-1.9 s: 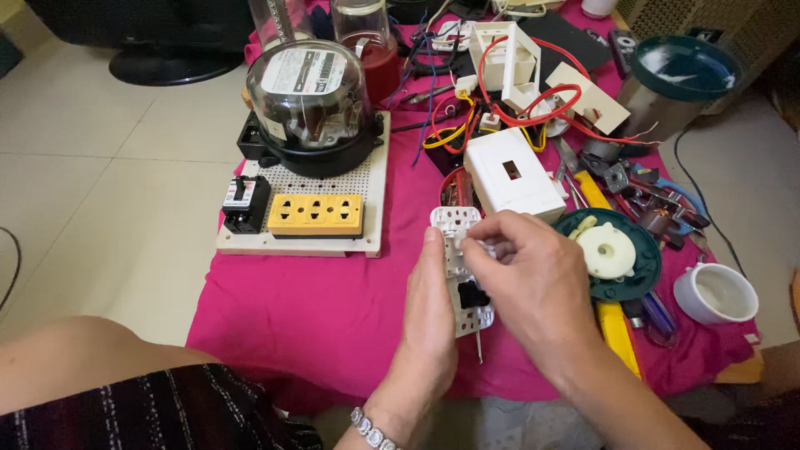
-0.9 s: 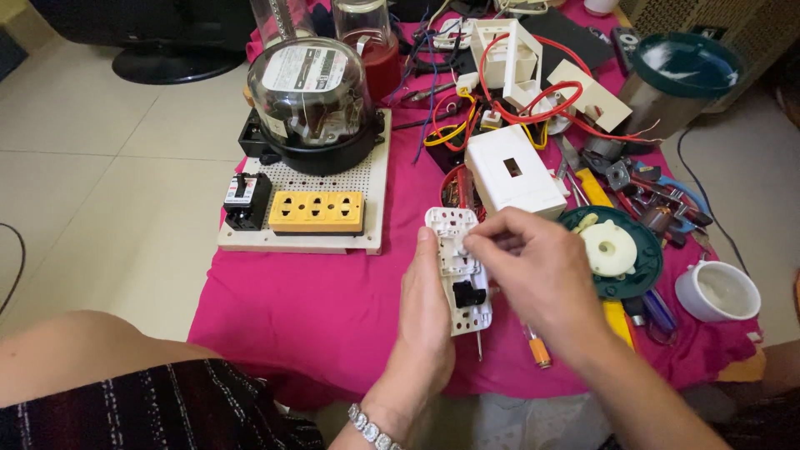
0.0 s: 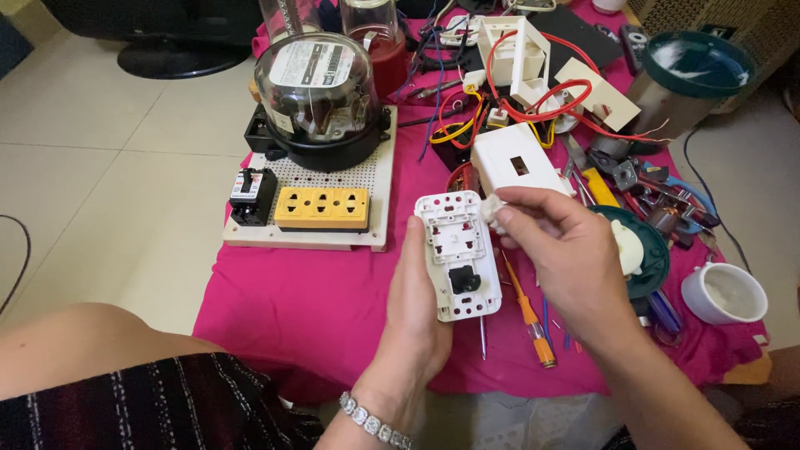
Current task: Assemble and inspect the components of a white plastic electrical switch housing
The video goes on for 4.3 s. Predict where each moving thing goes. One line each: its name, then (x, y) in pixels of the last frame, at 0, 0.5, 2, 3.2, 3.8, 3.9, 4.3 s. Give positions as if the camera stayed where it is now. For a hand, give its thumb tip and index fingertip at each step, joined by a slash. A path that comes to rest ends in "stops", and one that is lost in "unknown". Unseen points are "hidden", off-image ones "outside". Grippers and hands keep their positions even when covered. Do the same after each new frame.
white plastic switch plate with black module: (458, 256) (463, 261) (434, 247) (449, 258) (467, 245) (470, 242) (461, 263)
crumpled white wipe: (494, 212) (492, 221) (493, 227) (491, 212) (501, 230) (499, 231) (500, 213)
left hand: (415, 221)/(457, 209) (422, 221)/(466, 223) (385, 220)/(423, 212) (431, 216)/(458, 216) (475, 252)/(484, 239) (476, 253)/(488, 214) (462, 242)/(468, 227)
right hand: (503, 214)/(499, 195) (493, 222)/(491, 213) (500, 219)/(493, 210) (491, 228)/(492, 197) (497, 233)/(506, 231) (502, 225)/(502, 232) (505, 212)/(506, 210)

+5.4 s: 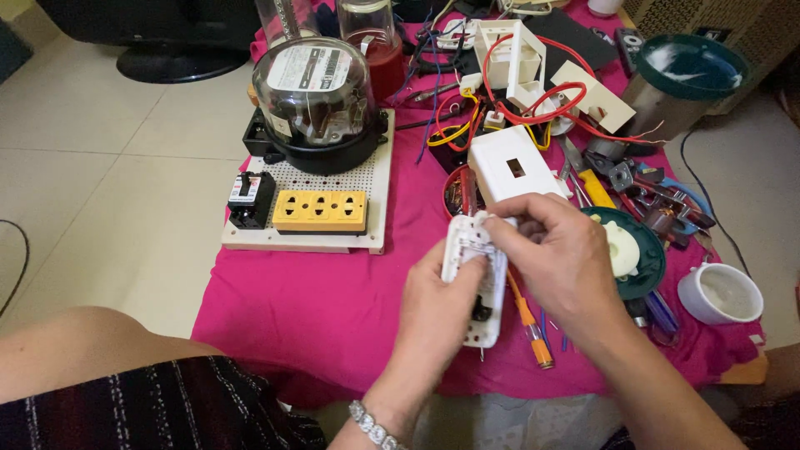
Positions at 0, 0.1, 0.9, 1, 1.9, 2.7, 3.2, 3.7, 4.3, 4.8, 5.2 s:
white plastic switch plate with black module: (479, 276) (475, 276) (450, 260) (451, 261) (455, 261) (461, 259) (458, 256) (447, 254) (425, 247) (424, 244) (418, 233)
crumpled white wipe: (485, 224) (491, 223) (509, 214) (497, 220) (491, 233) (496, 226) (497, 228) (486, 247) (496, 226) (488, 234) (481, 240)
left hand: (478, 261)/(484, 255) (472, 257)/(482, 258) (404, 225)/(452, 218) (407, 225)/(446, 222) (421, 221)/(462, 217) (434, 224)/(472, 232) (425, 220)/(464, 216) (412, 218)/(456, 209) (377, 217)/(428, 204) (379, 210)/(426, 203) (366, 209)/(416, 191)
right hand: (491, 223)/(490, 212) (493, 222)/(495, 220) (520, 212)/(514, 199) (499, 219)/(498, 211) (489, 231)/(482, 221) (492, 229)/(492, 205) (486, 228)/(487, 224) (475, 244)/(475, 242) (502, 221)/(501, 216) (494, 229)/(493, 227) (488, 233)/(484, 228)

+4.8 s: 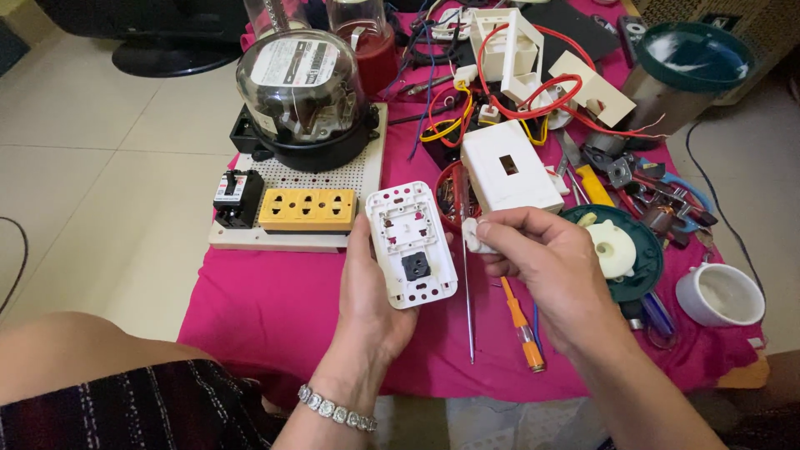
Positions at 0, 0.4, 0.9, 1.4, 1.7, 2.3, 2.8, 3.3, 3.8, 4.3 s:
white plastic switch plate with black module: (411, 245) (404, 234) (384, 218) (441, 199) (467, 213) (460, 233) (413, 216) (443, 225) (457, 230) (449, 228)
crumpled white wipe: (476, 235) (468, 241) (433, 284) (500, 218) (525, 211) (523, 207) (465, 246) (487, 237) (490, 236) (476, 253)
left hand: (365, 210)/(414, 202) (350, 209)/(403, 190) (299, 221)/(364, 178) (330, 202)/(379, 200) (394, 200)/(434, 200) (416, 214)/(465, 225) (386, 215)/(414, 203) (408, 213)/(434, 205) (426, 219)/(452, 195) (419, 221)/(440, 196)
right hand: (482, 230)/(481, 227) (475, 234)/(472, 228) (434, 272)/(430, 267) (506, 210)/(499, 203) (529, 200)/(529, 196) (530, 194)/(530, 189) (467, 247)/(466, 234) (484, 238)/(487, 222) (484, 235)/(488, 227) (467, 249)/(467, 244)

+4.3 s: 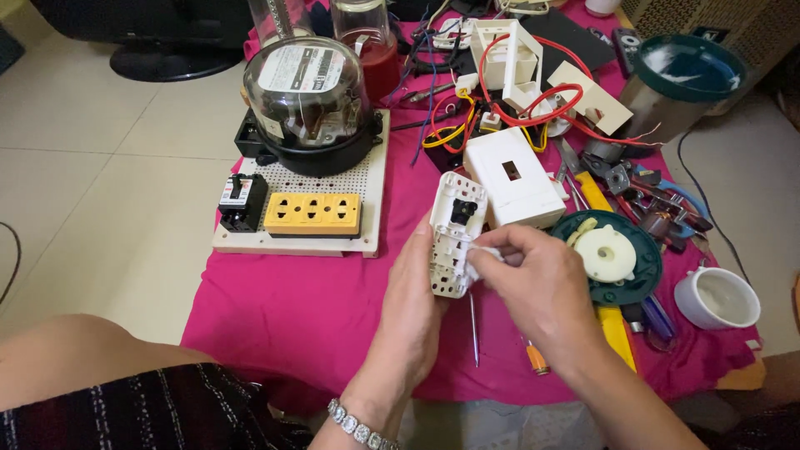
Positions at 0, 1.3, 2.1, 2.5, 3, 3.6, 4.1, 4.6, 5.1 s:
white plastic switch plate with black module: (456, 234) (451, 238) (434, 232) (439, 235) (450, 236) (423, 233) (437, 233) (445, 233) (433, 232)
crumpled white wipe: (481, 259) (478, 259) (479, 254) (466, 279) (476, 272) (498, 250) (473, 267) (469, 277) (476, 273)
left hand: (427, 227)/(446, 203) (414, 231)/(446, 222) (396, 230)/(426, 217) (402, 234)/(431, 213) (416, 236)/(437, 206) (383, 235)/(414, 215) (401, 231)/(435, 214) (406, 228)/(422, 200) (394, 223)/(421, 198)
right hand: (473, 254)/(473, 249) (477, 256)/(473, 250) (483, 252)/(481, 241) (465, 267)/(467, 267) (472, 255)/(483, 254) (498, 246)/(499, 241) (469, 257)/(471, 251) (464, 266)/(468, 264) (472, 268)/(478, 262)

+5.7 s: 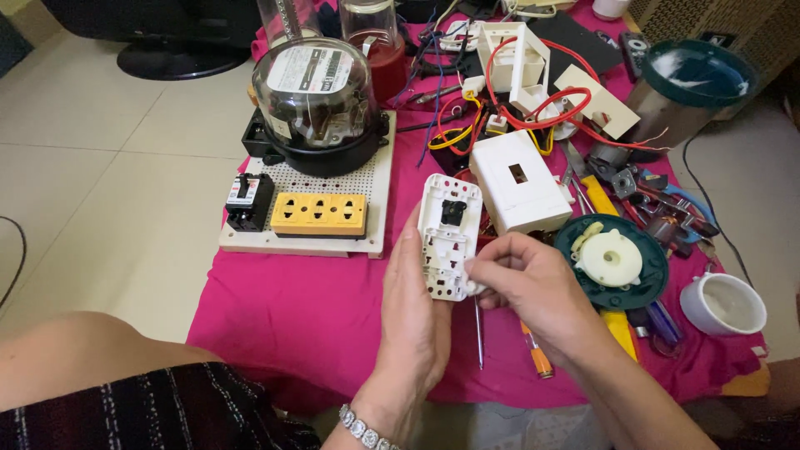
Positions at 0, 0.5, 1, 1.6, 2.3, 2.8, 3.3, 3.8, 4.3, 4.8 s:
white plastic switch plate with black module: (449, 236) (455, 236) (475, 240) (467, 232) (463, 233) (454, 239) (462, 238) (448, 232) (489, 232) (413, 204)
crumpled white wipe: (474, 283) (473, 270) (479, 279) (482, 267) (476, 266) (470, 266) (487, 270) (474, 261) (496, 254) (519, 247)
left hand: (409, 231)/(425, 198) (426, 229)/(436, 199) (449, 241)/(463, 214) (461, 252)/(457, 211) (453, 248)/(449, 207) (436, 241)/(438, 205) (445, 241)/(449, 205) (423, 230)/(431, 196) (479, 255)/(483, 207) (368, 208)/(394, 187)
right hand: (467, 266)/(476, 266) (473, 262)/(474, 256) (482, 277)/(486, 270) (468, 260)/(476, 265) (466, 257)/(475, 259) (472, 252)/(475, 254) (485, 255)/(495, 249) (468, 252)/(473, 244) (472, 264)/(468, 247) (518, 230)/(516, 230)

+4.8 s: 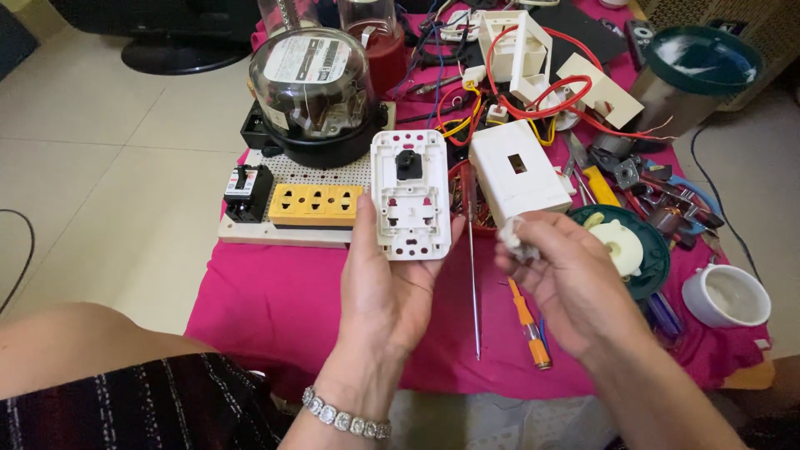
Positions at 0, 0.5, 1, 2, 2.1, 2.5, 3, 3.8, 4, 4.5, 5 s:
white plastic switch plate with black module: (410, 195) (413, 190) (434, 196) (459, 198) (462, 199) (455, 201) (458, 195) (453, 192) (467, 196) (466, 203) (433, 186)
crumpled white wipe: (518, 239) (507, 246) (491, 226) (493, 236) (494, 238) (482, 243) (504, 246) (508, 229) (497, 237) (484, 247) (503, 229)
left hand: (364, 199)/(391, 178) (370, 204)/(409, 183) (413, 213)/(417, 192) (466, 225)/(458, 195) (464, 228)/(461, 203) (454, 234)/(455, 204) (456, 228)/(452, 200) (449, 224)/(445, 191) (460, 233)/(462, 207) (453, 239)/(458, 221) (432, 218)/(429, 194)
right hand: (517, 221)/(515, 222) (506, 233)/(508, 230) (480, 237)/(493, 209) (494, 232)/(489, 221) (493, 234)/(488, 228) (470, 252)/(471, 221) (479, 237)/(488, 233) (496, 228)/(507, 210) (486, 234)/(486, 222) (469, 249)/(478, 231) (489, 228)/(491, 211)

